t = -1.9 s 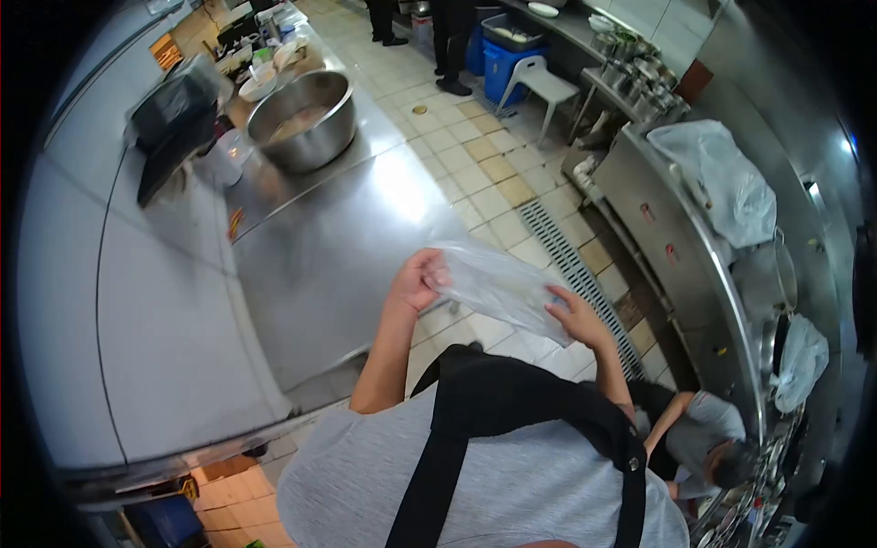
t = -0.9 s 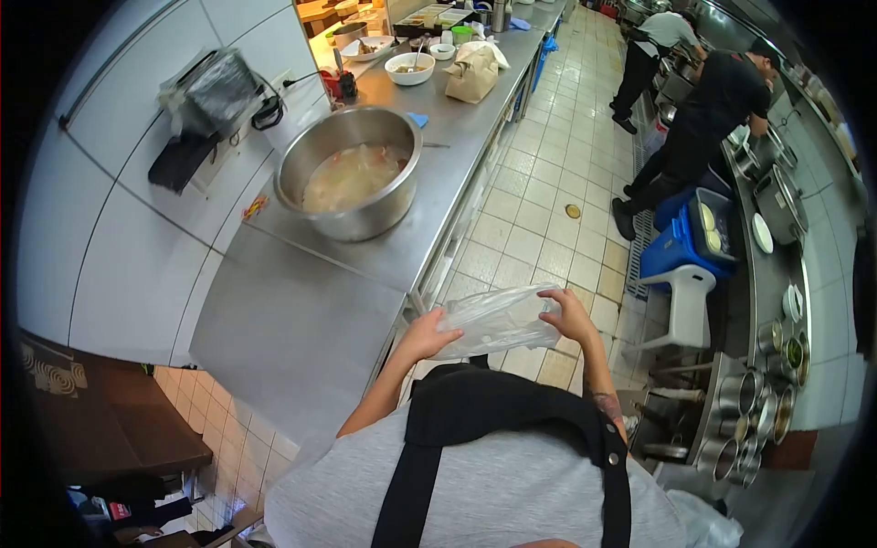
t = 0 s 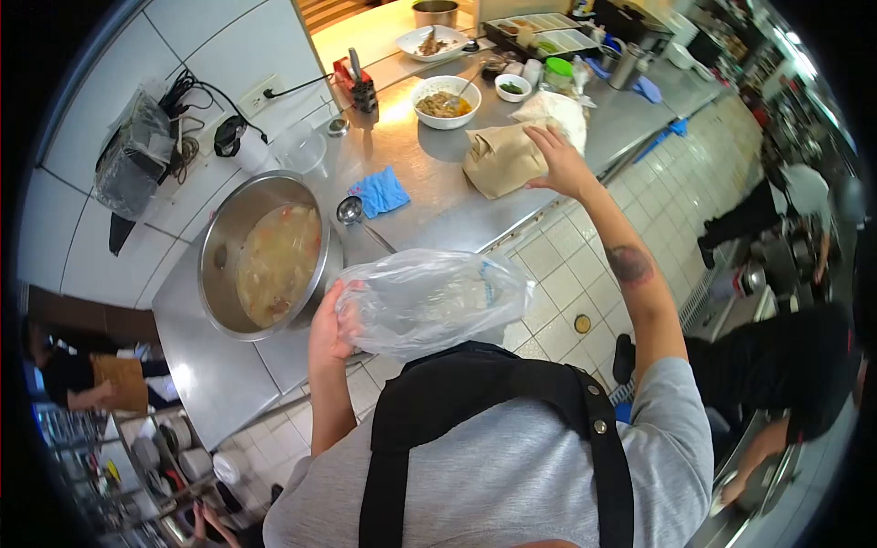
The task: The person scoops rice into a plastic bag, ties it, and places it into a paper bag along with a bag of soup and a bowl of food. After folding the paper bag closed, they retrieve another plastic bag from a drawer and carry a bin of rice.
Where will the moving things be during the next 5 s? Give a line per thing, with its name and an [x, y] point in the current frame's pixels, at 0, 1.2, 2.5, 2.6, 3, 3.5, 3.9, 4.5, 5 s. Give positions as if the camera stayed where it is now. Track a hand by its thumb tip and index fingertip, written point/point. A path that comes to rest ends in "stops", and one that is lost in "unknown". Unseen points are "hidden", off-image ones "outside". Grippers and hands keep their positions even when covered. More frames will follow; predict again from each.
clear plastic carrier bag: [432, 301] [528, 153] [558, 131] [559, 132] [575, 121] [588, 110] [591, 111] [569, 117] [560, 107]
brown paper bag: [506, 159] [543, 87] [520, 178] [538, 162] [547, 161] [548, 146] [549, 149] [539, 165] [517, 166]
tied bag of white rice: [556, 118] [556, 118] [556, 118] [556, 118] [556, 118] [560, 110] [651, 95] [507, 139] [514, 116]
left hand: [337, 281]/[357, 285] [474, 115]/[491, 110] [511, 114]/[514, 114] [512, 115]/[513, 115] [546, 129]/[536, 127] [541, 91]/[530, 83] [554, 98]/[538, 85] [504, 118]/[494, 108] [515, 123]/[505, 108]
right hand: [531, 185]/[527, 132] [577, 35]/[567, 37] [548, 157]/[540, 146] [563, 115]/[551, 111] [582, 72]/[576, 78] [578, 96]/[576, 104] [648, 51]/[648, 62] [511, 86]/[505, 96] [530, 92]/[527, 99]

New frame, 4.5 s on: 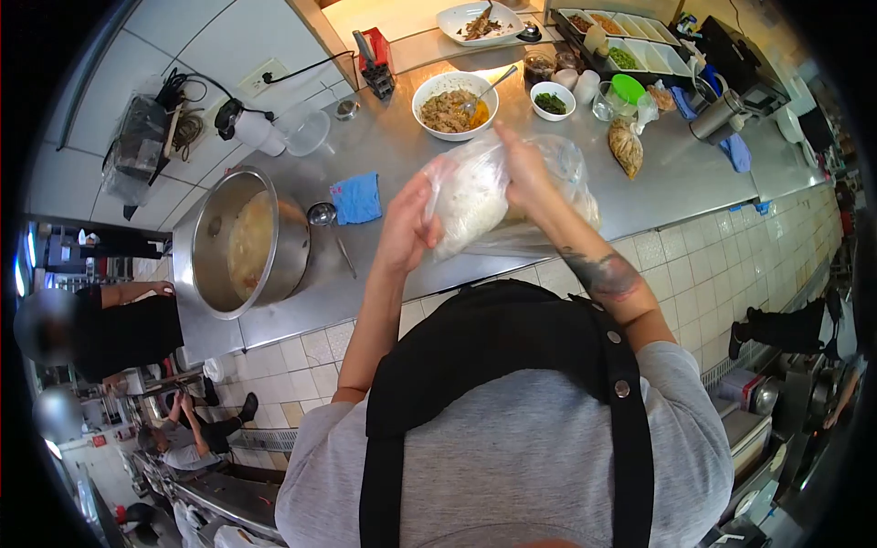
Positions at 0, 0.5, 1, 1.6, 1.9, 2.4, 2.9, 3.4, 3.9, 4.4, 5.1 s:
clear plastic carrier bag: [545, 199] [537, 184] [535, 184] [539, 177] [534, 177] [520, 186] [550, 185] [595, 186] [674, 146] [665, 162] [680, 150]
brown paper bag: [528, 222] [496, 215] [523, 221] [534, 214] [537, 213] [511, 218] [559, 206] [607, 192] [639, 184] [661, 179] hidden
tied bag of white rice: [469, 196] [495, 157] [516, 171] [549, 152] [536, 152] [524, 158] hidden hidden hidden hidden hidden
small tied bag of brown food: [626, 145] [626, 145] [626, 145] [621, 134] [647, 149] [477, 198] hidden hidden hidden hidden hidden
left hand: [429, 192]/[441, 164] [444, 201]/[457, 165] [473, 185]/[477, 132] [456, 181]/[464, 148] [452, 173]/[460, 144] [438, 164]/[455, 145] [519, 169]/[537, 135] [650, 167]/[649, 150] [722, 127]/[720, 123] [636, 147]/[630, 133] [440, 126]/[439, 119]
right hand: [492, 124]/[484, 136] [529, 132]/[526, 139] [521, 187]/[534, 183] [613, 143]/[632, 136] [652, 148]/[648, 131] [517, 196]/[519, 172] [611, 214]/[625, 195] [618, 130]/[640, 127] [707, 96]/[725, 100] [696, 138]/[700, 142] [502, 20]/[502, 28]

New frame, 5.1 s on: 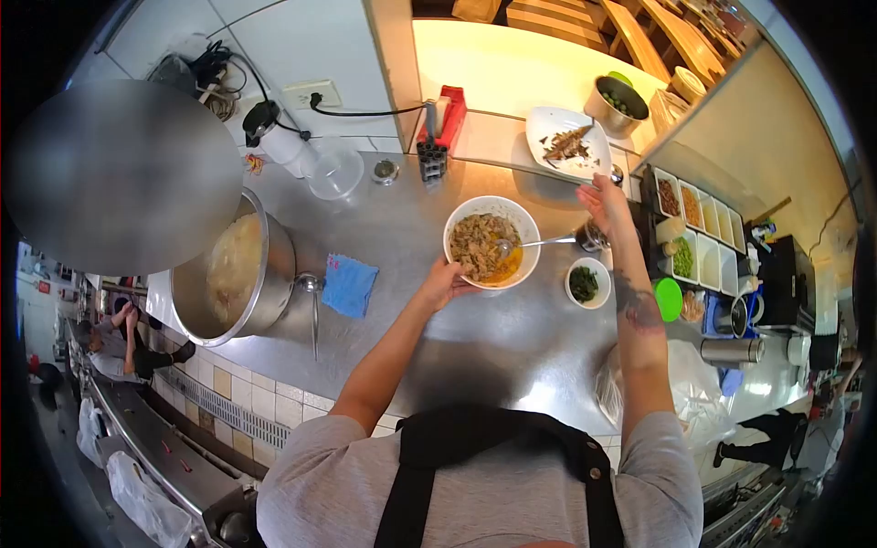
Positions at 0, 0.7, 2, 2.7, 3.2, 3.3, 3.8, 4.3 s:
round white bowl of food with spoon: [492, 242] [407, 230] [368, 212] stops
large white squarish plate: [569, 142] [575, 168] [458, 327] stops
small white square dish: hidden hidden [803, 348] [803, 348] [803, 348] [803, 348] [804, 351] [823, 351]
cooked fish: [567, 145] [573, 168] [460, 318] stops
cooked fish: [569, 140] [572, 161] [458, 307] stops
left hand: [464, 268]/[469, 252] [399, 269]/[390, 248] [571, 387]/[572, 362] [741, 444]/[747, 437] [747, 430]/[749, 420] [750, 420]/[752, 407] [751, 447]/[748, 439] [740, 469]/[735, 462]
right hand: [596, 174]/[590, 176] [579, 192]/[573, 185] [570, 451]/[569, 436] [736, 453]/[739, 447] [789, 407]/[790, 404] [798, 389]/[798, 385] [801, 352]/[800, 351] [825, 357]/[824, 352]

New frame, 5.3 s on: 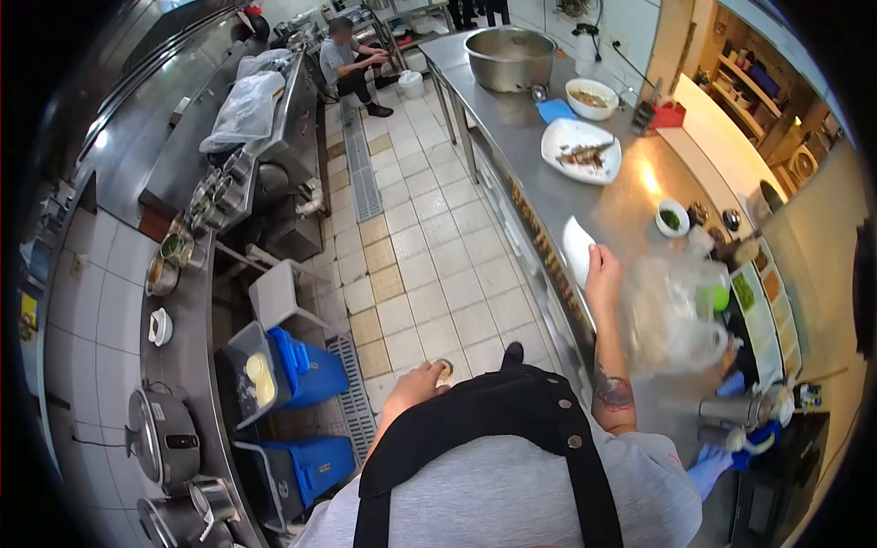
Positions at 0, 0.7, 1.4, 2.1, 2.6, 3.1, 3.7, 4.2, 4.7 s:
large white squarish plate: [581, 151] [581, 151] [581, 149] [586, 140] [579, 145] [579, 158] [549, 136] [535, 114] [536, 117]
small white square dish: [581, 252] [600, 170] [604, 156] [604, 156] [604, 156] [604, 156] [604, 156] [598, 165] [590, 150]
cooked fish: [585, 156] [585, 156] [579, 157] [591, 148] [606, 200] [605, 205] [603, 211] [599, 188] [592, 152]
cooked fish: [588, 151] [588, 151] [591, 143] [598, 132] [590, 138] [589, 153] [610, 209] [607, 193] [594, 155]
left hand: [447, 389]/[441, 368] [449, 175]/[453, 166] [552, 147]/[559, 152] [552, 145]/[558, 139] [543, 146]/[552, 142] [542, 149]/[552, 147] [516, 136]/[524, 135] [508, 108]/[515, 112] [517, 63]/[510, 68]
right hand: [594, 247]/[593, 255] [596, 183]/[602, 182] [574, 161]/[577, 165] [582, 139]/[589, 153] [619, 184]/[630, 197] [608, 157]/[610, 156] [625, 225]/[638, 233] [616, 215]/[619, 218] [599, 173]/[593, 184]

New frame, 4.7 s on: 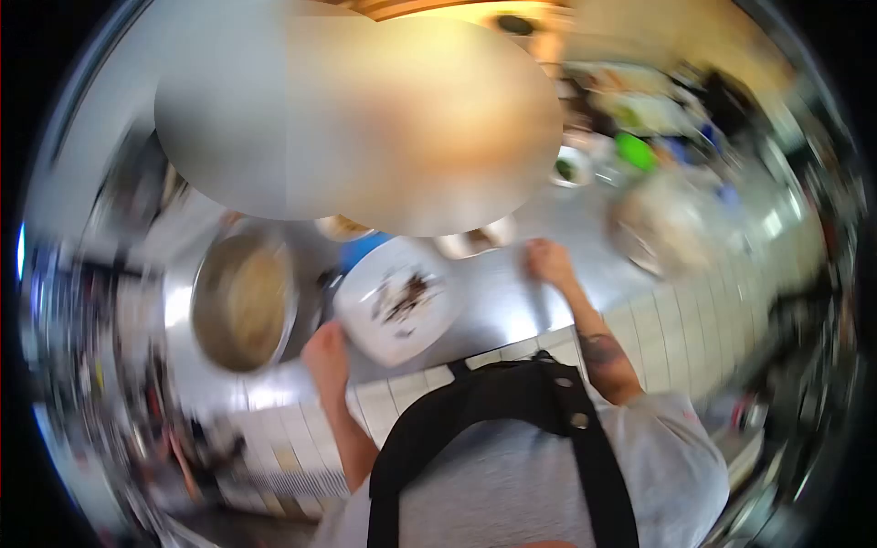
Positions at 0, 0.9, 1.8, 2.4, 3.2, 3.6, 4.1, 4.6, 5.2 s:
translucent plastic container: hidden hidden [766, 99] [766, 99] [782, 105] [775, 101] [764, 98] [764, 98] hidden
left hand: [334, 324]/[337, 337] [746, 286]/[751, 276] [789, 211]/[789, 207] [798, 173]/[798, 168] [792, 162]/[792, 157] [794, 168]/[793, 163] [787, 197]/[785, 192] [800, 211]/[799, 216] [791, 304]/[790, 303]
right hand: [529, 244]/[530, 254] [735, 232]/[741, 216] [759, 205]/[756, 198] [780, 120]/[780, 110] [789, 114]/[791, 111] [784, 111]/[785, 107] [777, 110]/[780, 100] [790, 131]/[789, 123] [777, 261]/[775, 257]

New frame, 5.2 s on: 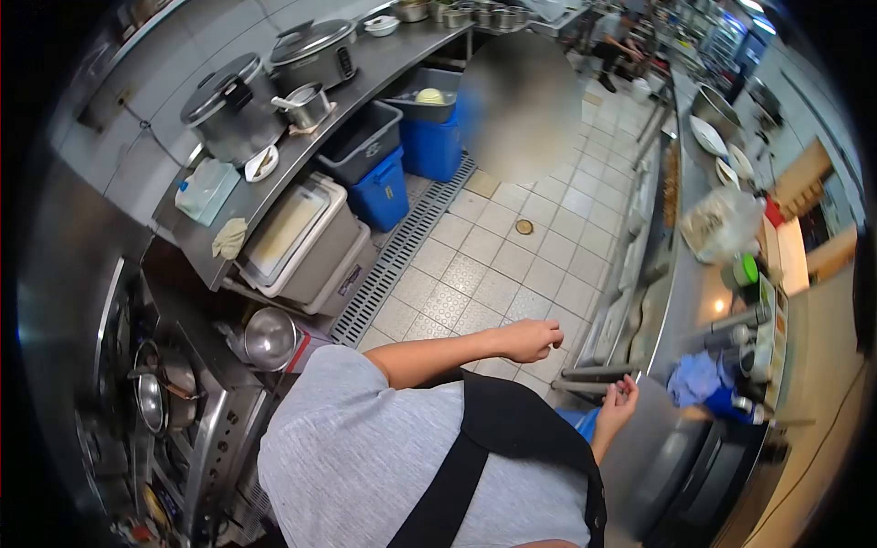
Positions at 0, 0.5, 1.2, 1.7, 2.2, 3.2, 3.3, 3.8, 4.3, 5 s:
large pale yellow bowl: hidden hidden [434, 100] [434, 100] [434, 100] [434, 84] [437, 81] [435, 85] [419, 94] [360, 114]
left hand: [545, 350]/[553, 346] [525, 257]/[522, 252] [488, 227]/[479, 235] [561, 112]/[559, 106] [508, 239]/[506, 246] [447, 107]/[444, 113] [444, 107]/[442, 115] [450, 106]/[447, 113] [460, 105]/[457, 112] [449, 105]/[446, 112]
right hand: [611, 386]/[626, 377] [640, 271]/[647, 262] [629, 152]/[630, 142] [639, 155]/[640, 151] [542, 91]/[540, 92] [438, 68]/[434, 72] [439, 63]/[436, 67] [436, 61]/[433, 66] [432, 70]/[428, 71] [439, 92]/[437, 91]

